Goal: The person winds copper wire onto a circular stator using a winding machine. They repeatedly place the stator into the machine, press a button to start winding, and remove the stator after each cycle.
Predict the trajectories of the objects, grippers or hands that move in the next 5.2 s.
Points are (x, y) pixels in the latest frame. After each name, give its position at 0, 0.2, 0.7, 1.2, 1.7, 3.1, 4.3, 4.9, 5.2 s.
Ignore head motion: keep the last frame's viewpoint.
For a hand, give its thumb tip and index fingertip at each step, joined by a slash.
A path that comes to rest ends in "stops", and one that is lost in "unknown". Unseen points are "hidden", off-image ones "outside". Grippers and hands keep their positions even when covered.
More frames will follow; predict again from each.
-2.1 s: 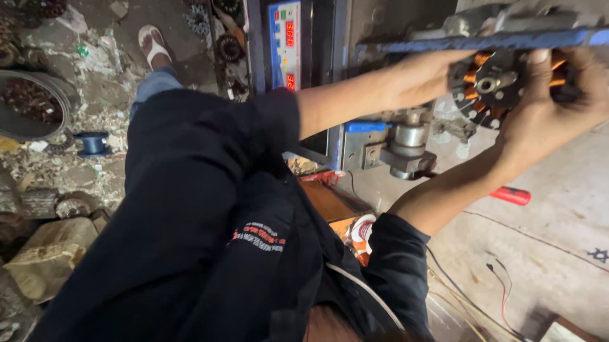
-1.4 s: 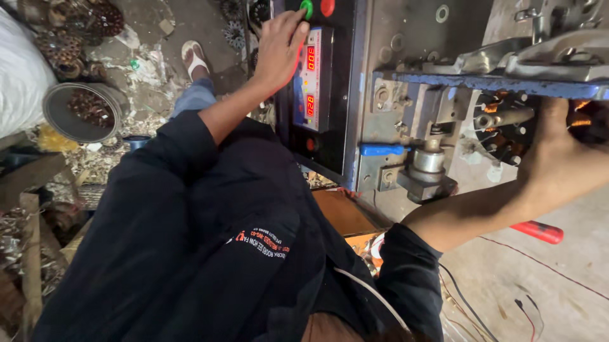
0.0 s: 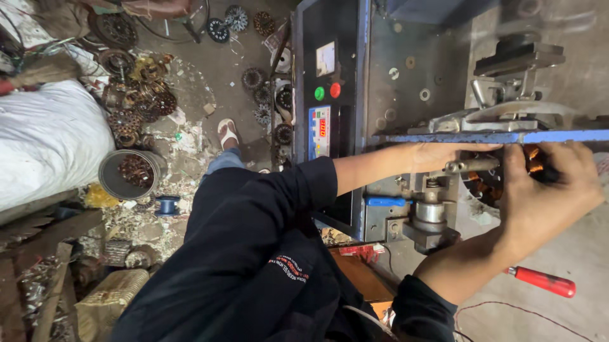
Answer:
stator wound with copper wire: (509, 173) (508, 172) (501, 166) (496, 183) (498, 182) (486, 185) stops
right hand: (515, 162)/(532, 146) (513, 160)/(530, 142) (507, 159)/(526, 144) (505, 165)/(520, 147) (511, 166)/(532, 147) (504, 163)/(512, 151) (502, 158)/(504, 151) (504, 159)/(514, 146) (503, 158)/(511, 148)

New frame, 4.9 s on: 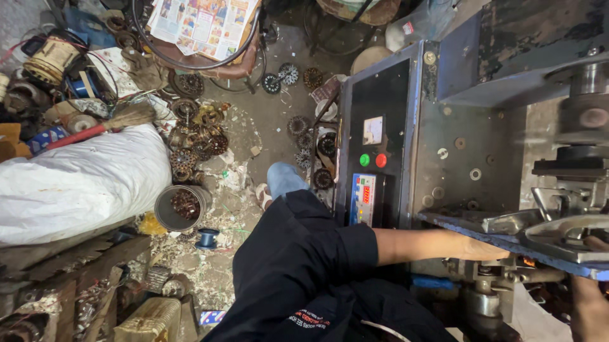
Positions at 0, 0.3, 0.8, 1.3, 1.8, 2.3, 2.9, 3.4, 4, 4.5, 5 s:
stator wound with copper wire: (554, 285) (556, 283) (557, 285) (559, 284) (561, 282) (561, 285) (560, 283) (559, 284) (585, 292) (555, 292) (567, 285)
right hand: (577, 258)/(588, 242) (575, 257)/(584, 243) (572, 260)/(581, 246) (570, 259)/(579, 245) (568, 260)/(577, 245) (564, 259)/(574, 245) (561, 265)/(570, 250) (559, 266)/(570, 253) (573, 273)/(604, 251) (562, 266)/(583, 249) (573, 262)/(597, 249)

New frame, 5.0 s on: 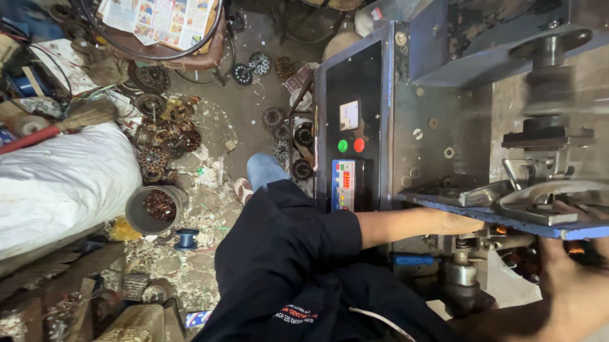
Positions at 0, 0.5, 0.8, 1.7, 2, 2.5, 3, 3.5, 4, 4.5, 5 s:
stator wound with copper wire: (533, 249) (534, 248) (534, 248) (534, 252) (531, 245) (546, 248) (545, 248) (537, 239) (531, 243) (517, 271) (497, 284)
metal winding arm with counterweight: (548, 90) (548, 90) (548, 90) (548, 90) (548, 90) (586, 113) (547, 95) (547, 123) stops
left hand: (489, 223)/(504, 225) (488, 223)/(500, 224) (489, 221)/(501, 221) (481, 216)/(499, 216) (496, 230)/(509, 223) (564, 158)/(593, 129) (562, 69)/(565, 91) (446, 238)/(451, 239) (505, 258)/(502, 208) (485, 283)/(520, 265) (494, 302)/(507, 249)
right hand: (539, 227)/(559, 213) (543, 226)/(563, 214) (542, 227)/(562, 213) (537, 230)/(560, 211) (539, 230)/(562, 209) (538, 235)/(561, 213) (529, 229)/(554, 209) (527, 225)/(554, 211) (535, 228)/(561, 221) (501, 277)/(568, 251) (494, 294)/(531, 280)

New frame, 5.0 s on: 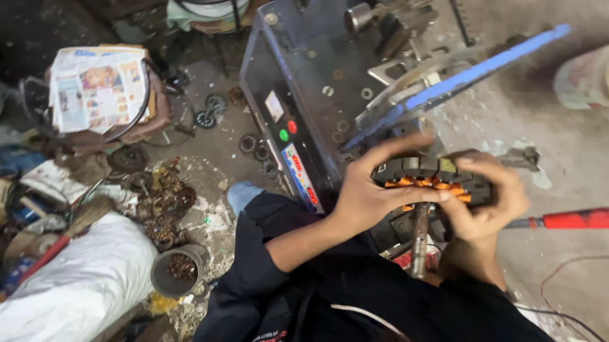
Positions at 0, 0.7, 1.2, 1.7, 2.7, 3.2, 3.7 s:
stator wound with copper wire: (433, 181) (234, 223) (235, 248) (255, 257) (301, 168) (190, 157) (156, 183)
left hand: (430, 197)/(420, 142) (238, 224)/(250, 230) (248, 249)/(252, 267) (227, 244)/(242, 230) (306, 171)/(298, 149) (192, 155)/(177, 145) (157, 175)/(141, 171)
right hand: (439, 192)/(469, 161) (508, 225)/(495, 219) (515, 254)/(490, 260) (444, 212)/(452, 194) (323, 142)/(317, 136) (240, 199)/(240, 193) (199, 202)/(212, 198)

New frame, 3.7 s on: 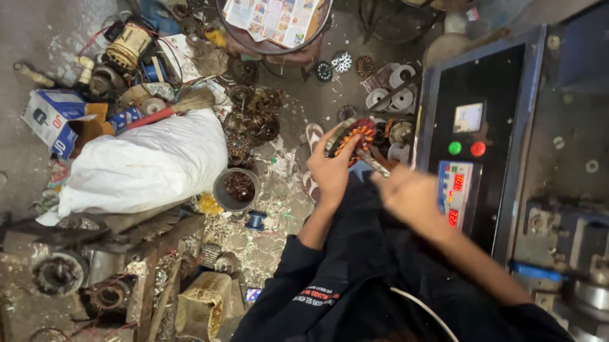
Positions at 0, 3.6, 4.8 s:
dark unwound stator with white slot liners: (324, 71) hidden (397, 84)
left hand: (357, 136)/(342, 123) (272, 15)/(278, 23) (424, 45)/(430, 39)

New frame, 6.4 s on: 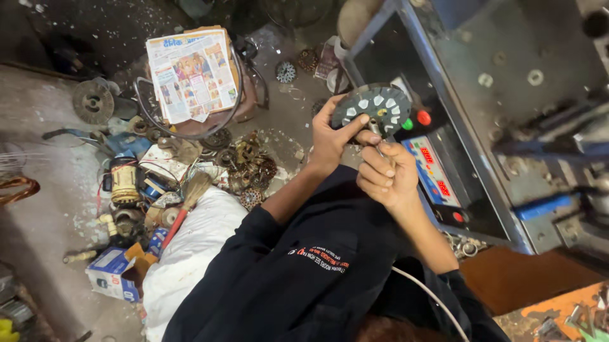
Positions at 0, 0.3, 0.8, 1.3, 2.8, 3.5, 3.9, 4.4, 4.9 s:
dark unwound stator with white slot liners: (371, 111) (402, 141) (442, 186) (512, 198) outside outside outside outside outside
left hand: (366, 118)/(358, 101) (394, 143)/(387, 127) (439, 186)/(429, 161) (511, 195)/(502, 164) outside outside outside outside outside
right hand: (385, 143)/(378, 142) (421, 176)/(389, 188) outside outside outside outside outside outside outside

